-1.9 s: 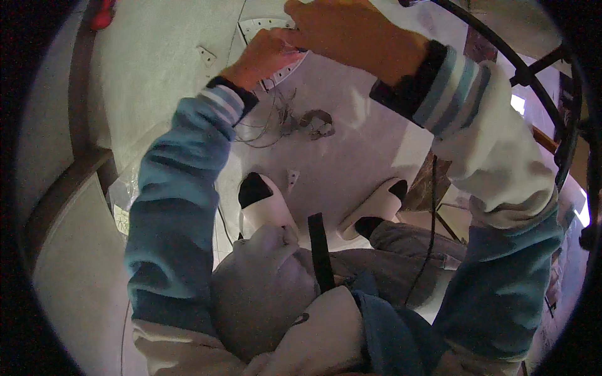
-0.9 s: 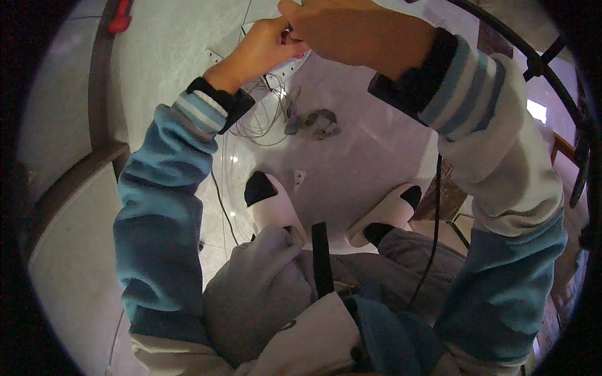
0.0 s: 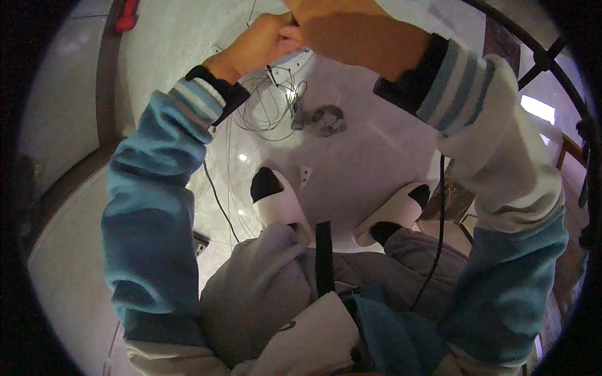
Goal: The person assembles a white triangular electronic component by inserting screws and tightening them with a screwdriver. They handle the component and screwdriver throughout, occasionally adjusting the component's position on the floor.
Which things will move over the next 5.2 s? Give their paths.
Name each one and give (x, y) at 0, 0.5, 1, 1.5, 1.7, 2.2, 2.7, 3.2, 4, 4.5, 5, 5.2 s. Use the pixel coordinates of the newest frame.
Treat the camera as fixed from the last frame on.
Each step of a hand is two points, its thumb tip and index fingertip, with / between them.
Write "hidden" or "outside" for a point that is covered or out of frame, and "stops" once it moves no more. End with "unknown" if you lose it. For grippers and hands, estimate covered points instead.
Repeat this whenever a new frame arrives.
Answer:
black-handled screwdriver: hidden hidden hidden hidden hidden hidden (287, 7) (311, 27) (307, 28) (312, 31) (302, 36) (304, 34)
left hand: (307, 46)/(302, 39) (305, 46)/(299, 33) (308, 42)/(302, 29) (311, 39)/(299, 27) (309, 40)/(301, 28) (311, 44)/(305, 24) (308, 42)/(299, 33) (314, 37)/(314, 20) (314, 43)/(310, 29) (319, 41)/(314, 22) (313, 45)/(301, 30) (315, 45)/(310, 25)
right hand: (303, 29)/(303, 9) (303, 31)/(295, 13) (301, 35)/(289, 9) (296, 21)/(293, 8) (305, 32)/(301, 15) (307, 27)/(308, 15) (307, 22)/(311, 15) (318, 27)/(315, 20) (311, 40)/(292, 5) (327, 38)/(320, 25) (308, 26)/(305, 16) (314, 36)/(304, 24)

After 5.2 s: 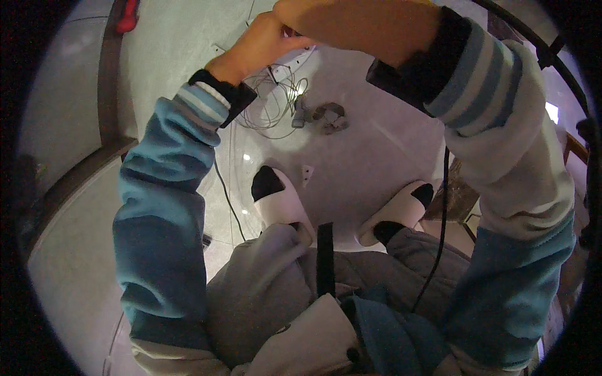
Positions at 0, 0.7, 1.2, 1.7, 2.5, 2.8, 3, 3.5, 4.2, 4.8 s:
black-handled screwdriver: (302, 31) (308, 26) (294, 32) (290, 18) (301, 27) (295, 23) (295, 10) (301, 23) (288, 18) (283, 18)
left hand: (313, 41)/(307, 21) (313, 38)/(309, 19) (314, 37)/(304, 24) (310, 40)/(307, 25) (307, 36)/(301, 13) (301, 39)/(302, 19) (318, 43)/(310, 24) (308, 37)/(303, 18) (311, 38)/(302, 27) (296, 39)/(297, 14)
right hand: (310, 32)/(300, 21) (303, 22)/(301, 16) (301, 19)/(296, 8) (295, 18)/(286, 5) (300, 22)/(297, 13) (292, 22)/(287, 13) (301, 17)/(300, 9) (305, 21)/(296, 10) (281, 19)/(277, 6) (287, 26)/(281, 12)

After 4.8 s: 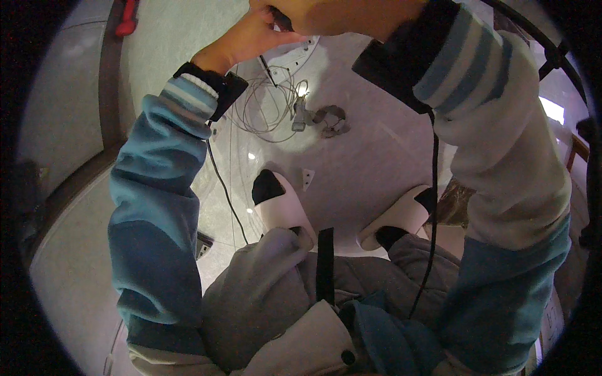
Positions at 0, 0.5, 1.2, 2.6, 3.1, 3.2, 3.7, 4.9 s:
black-handled screwdriver: (281, 19) (291, 21) (296, 14) (302, 25) (287, 18) (280, 19) (300, 35) (307, 32)
left hand: (296, 40)/(297, 14) (296, 36)/(302, 10) (299, 37)/(297, 15) (306, 38)/(306, 17) (305, 42)/(300, 17) (304, 44)/(304, 13) (320, 39)/(303, 20) (321, 41)/(306, 25)
right hand: (284, 27)/(278, 12) (291, 13)/outside (307, 10)/outside (305, 3)/outside (287, 18)/(286, 5) (278, 21)/(279, 10) (300, 24)/(297, 13) (306, 14)/(306, 3)

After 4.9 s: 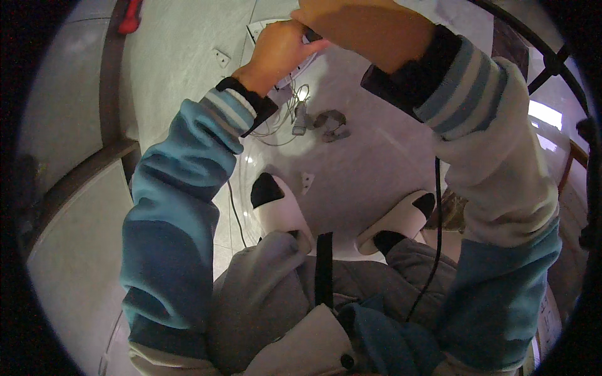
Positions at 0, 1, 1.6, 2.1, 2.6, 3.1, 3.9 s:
black-handled screwdriver: (311, 36) (449, 33) (421, 52) (421, 50) stops
white triangular plate with holes: (299, 67) (287, 48) (288, 49) (288, 48) (289, 45) (286, 45) (291, 49)
left hand: (324, 45)/(309, 28) (291, 70)/(274, 27) (285, 51)/(289, 30) (283, 57)/(289, 48) (282, 51)/(285, 44) (243, 57)/(241, 54) (269, 41)/(263, 44)
right hand: (311, 18)/(311, 6) (459, 43)/(465, 41) (418, 73)/(431, 71) (422, 69)/(433, 63) (300, 52)/(305, 43) (281, 55)/(287, 53) (318, 38)/(325, 30)

